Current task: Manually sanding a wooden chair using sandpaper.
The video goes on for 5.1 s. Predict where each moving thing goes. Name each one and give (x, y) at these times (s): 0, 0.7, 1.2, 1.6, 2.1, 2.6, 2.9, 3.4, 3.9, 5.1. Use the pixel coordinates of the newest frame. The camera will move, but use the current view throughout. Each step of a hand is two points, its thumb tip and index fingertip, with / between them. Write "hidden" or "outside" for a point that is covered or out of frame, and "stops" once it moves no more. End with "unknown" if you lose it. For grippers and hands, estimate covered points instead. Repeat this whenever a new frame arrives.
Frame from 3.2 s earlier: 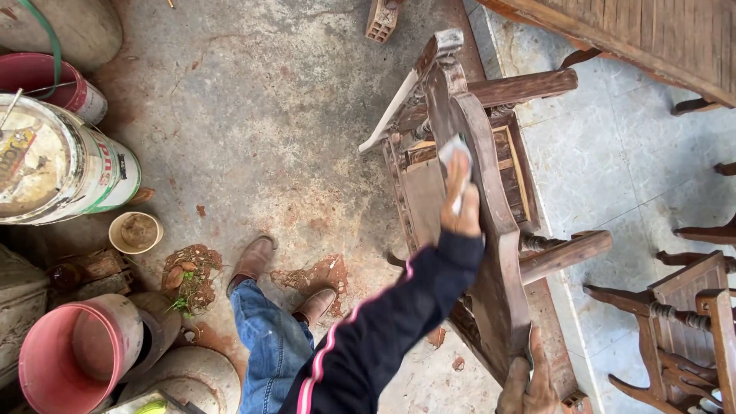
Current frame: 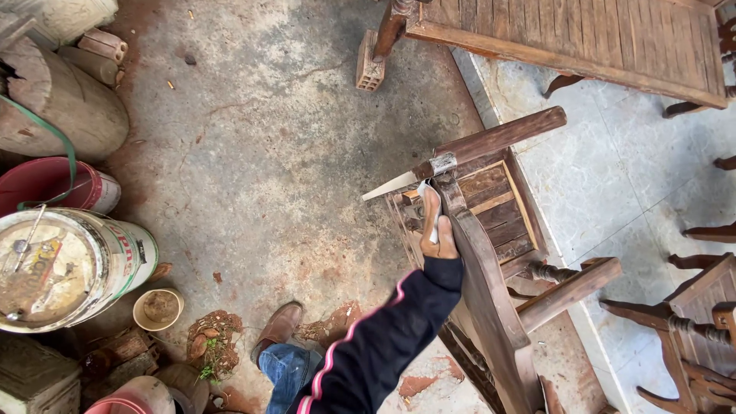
dark wooden armchair: (489, 259) (483, 253) (473, 245) (485, 257) (494, 272) (533, 270) (544, 245) (541, 212) (532, 255) (467, 247)
folded sandpaper with light blue edge: (428, 195) (432, 207) (429, 211) (460, 255) (459, 244) (480, 191) (512, 262) (481, 236) (470, 226) (428, 212)
sandpaper with dark green backing: hidden hidden (529, 373) (534, 380) (535, 379) (542, 370) (529, 350) (522, 327) outside (409, 271)
left hand: (442, 222)/(433, 198) (440, 224)/(432, 204) (440, 234)/(434, 211) (469, 274)/(460, 245) (474, 272)/(464, 243) (491, 225)/(500, 196) (499, 289)/(532, 269) (455, 263)/(491, 255) (443, 220)/(476, 236) (407, 192)/(425, 216)

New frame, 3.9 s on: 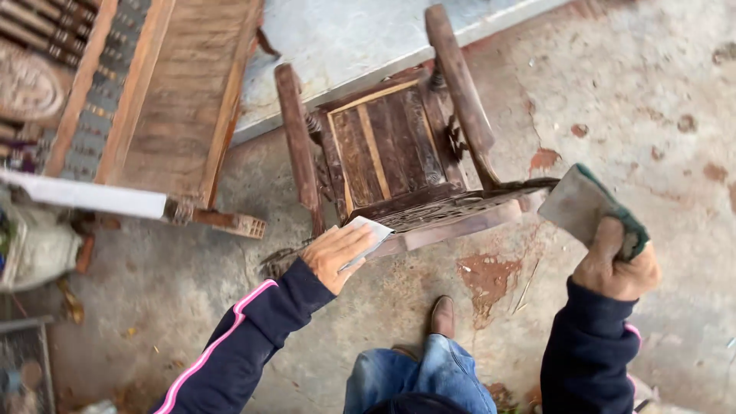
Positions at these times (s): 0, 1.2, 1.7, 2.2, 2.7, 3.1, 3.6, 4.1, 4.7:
dark wooden armchair: (389, 173) (392, 214) (381, 215) (379, 215) (376, 208) (383, 214) (384, 209) (378, 212) (379, 218)
folded sandpaper with light blue edge: (366, 238) (360, 257) (359, 252) stops
sandpaper with dark green backing: (589, 209) (419, 260) (440, 246) (464, 244) (470, 240) (436, 249) (430, 249) (444, 249) (401, 267)
left hand: (362, 262)/(373, 235) (344, 275)/(363, 265) (346, 270)/(361, 259) (346, 271)/(362, 259) (347, 272)/(362, 261) (346, 273)/(363, 261) (345, 272)/(362, 260) stops
right hand: (600, 224)/(596, 220) (410, 252)/(430, 245) (428, 242)/(442, 234) (456, 240)/(470, 229) (461, 236)/(462, 226) (438, 242)/(448, 229) (420, 247)/(433, 232) (425, 246)/(433, 232) (406, 257)/(421, 248)

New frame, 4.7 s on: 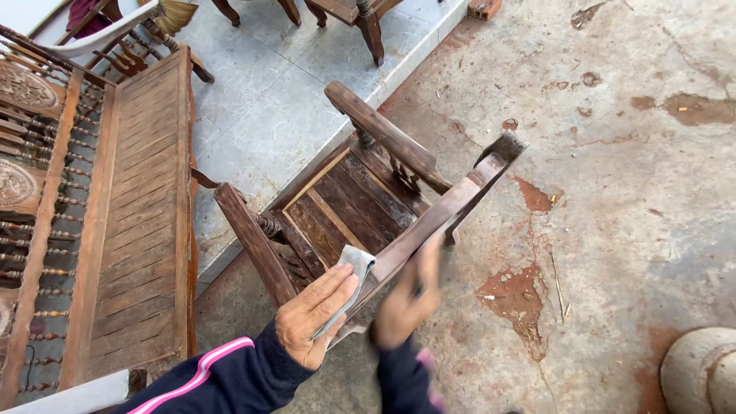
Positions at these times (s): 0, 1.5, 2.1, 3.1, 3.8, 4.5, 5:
dark wooden armchair: (357, 219) (357, 210) (377, 202) (380, 185) (384, 199) (379, 211) (377, 193)
folded sandpaper with light blue edge: (351, 276) (414, 222) (440, 188) (403, 214) (390, 240) (452, 189) (443, 179)
sandpaper with dark green backing: (419, 274) (447, 242) (434, 265) (433, 258) (434, 258) (438, 269) (435, 259)
left hand: (339, 313)/(352, 280) (413, 263)/(431, 229) (444, 216)/(455, 195) (413, 244)/(425, 215) (397, 276)/(413, 243) (456, 222)/(474, 195) (457, 200)/(466, 182)
right hand: (417, 256)/(429, 234) (434, 232)/(448, 214) (426, 255)/(436, 236) (421, 252)/(434, 232) (429, 253)/(443, 234) (424, 254)/(444, 237) (428, 252)/(441, 230)

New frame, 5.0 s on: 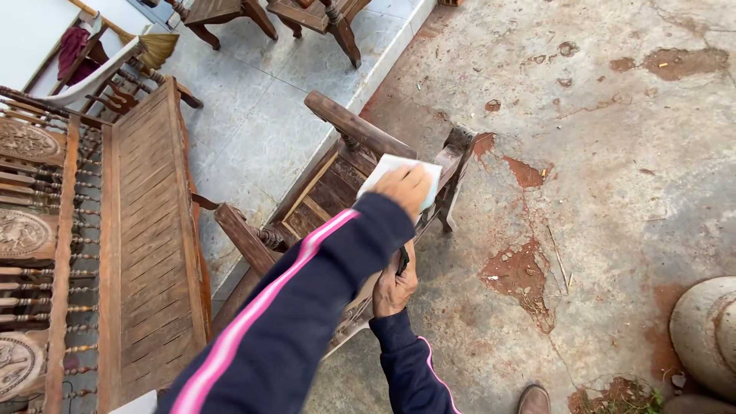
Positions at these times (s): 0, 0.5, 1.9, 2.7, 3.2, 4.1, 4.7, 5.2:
dark wooden armchair: (339, 201) (347, 220) (330, 228) (337, 226) (341, 223) (320, 213) (293, 187) (302, 193)
folded sandpaper with light blue edge: (401, 181) (310, 294) (294, 309) (298, 306) (299, 305) (296, 304) (278, 284) (392, 188)
sandpaper with dark green backing: (403, 259) (405, 252) (355, 297) (358, 293) (349, 310) (419, 222) (363, 259) (464, 73)
left hand: (417, 200)/(423, 181) (296, 327)/(315, 292) (281, 344)/(289, 311) (281, 343)/(291, 310) (283, 341)/(293, 307) (282, 341)/(289, 306) (281, 320)/(279, 286) (424, 192)/(403, 168)
right hand: (395, 253)/(405, 230) (397, 251)/(409, 230) (356, 280)/(365, 256) (358, 286)/(368, 261) (351, 298)/(365, 273) (409, 218)/(424, 197) (364, 241)/(382, 210) (463, 105)/(450, 69)

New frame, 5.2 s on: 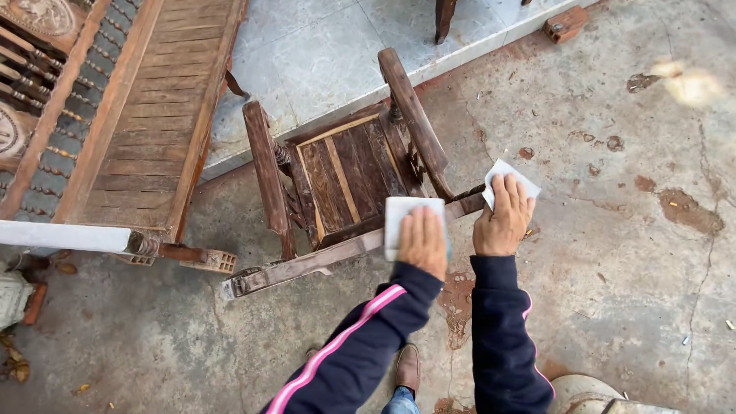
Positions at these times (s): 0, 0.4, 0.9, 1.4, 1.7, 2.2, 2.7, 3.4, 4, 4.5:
dark wooden armchair: (351, 190) (360, 186) (367, 185) (369, 183) (370, 182) (354, 183) (361, 182) (368, 188) (379, 189) (379, 185)
folded sandpaper with light blue edge: (414, 223) (422, 210) (445, 197) (428, 203) (383, 226) (423, 205) (444, 190) (442, 199) (437, 203) (366, 225)
left hand: (432, 239)/(430, 215) (443, 222)/(439, 202) (463, 217)/(457, 200) (447, 219)/(445, 202) (402, 239)/(405, 220) (441, 219)/(440, 207) (463, 208)/(462, 201) (459, 222)/(456, 209) (460, 227)/(456, 203) (389, 246)/(390, 223)
right hand: (495, 202)/(503, 176) (496, 198)/(499, 171) (499, 200)/(500, 173) (499, 196)/(503, 171) (499, 199)/(502, 170) (496, 196)/(497, 171) (503, 198)/(506, 171) stops

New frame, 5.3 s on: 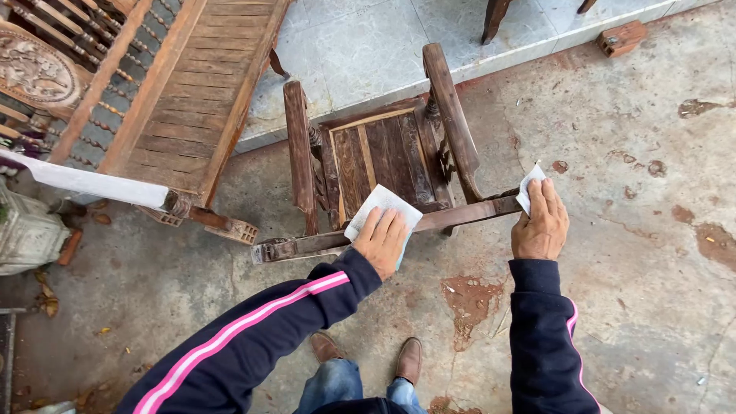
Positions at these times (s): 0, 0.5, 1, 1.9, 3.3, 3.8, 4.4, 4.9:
dark wooden armchair: (379, 173) (378, 176) (370, 185) (317, 182) (326, 182) (325, 184) (329, 181) (335, 180)
folded sandpaper with light blue edge: (384, 219) (400, 217) (335, 227) (316, 229) (315, 229) (311, 231) stops
sandpaper with dark green backing: (532, 186) (534, 189) (515, 198) (414, 222) (397, 226) (428, 215) (377, 228) (426, 212)
left hand: (403, 244)/(409, 220) (415, 242)/(423, 221) (335, 247)/(352, 231) (319, 249)/(329, 230) (317, 248)/(327, 228) stops
right hand: (529, 209)/(535, 181) (528, 209)/(534, 183) (506, 219)/(508, 198) (398, 244)/(389, 220) (403, 249)/(388, 222) (416, 236)/(406, 214) (381, 245)/(377, 226) (428, 227)/(423, 209)

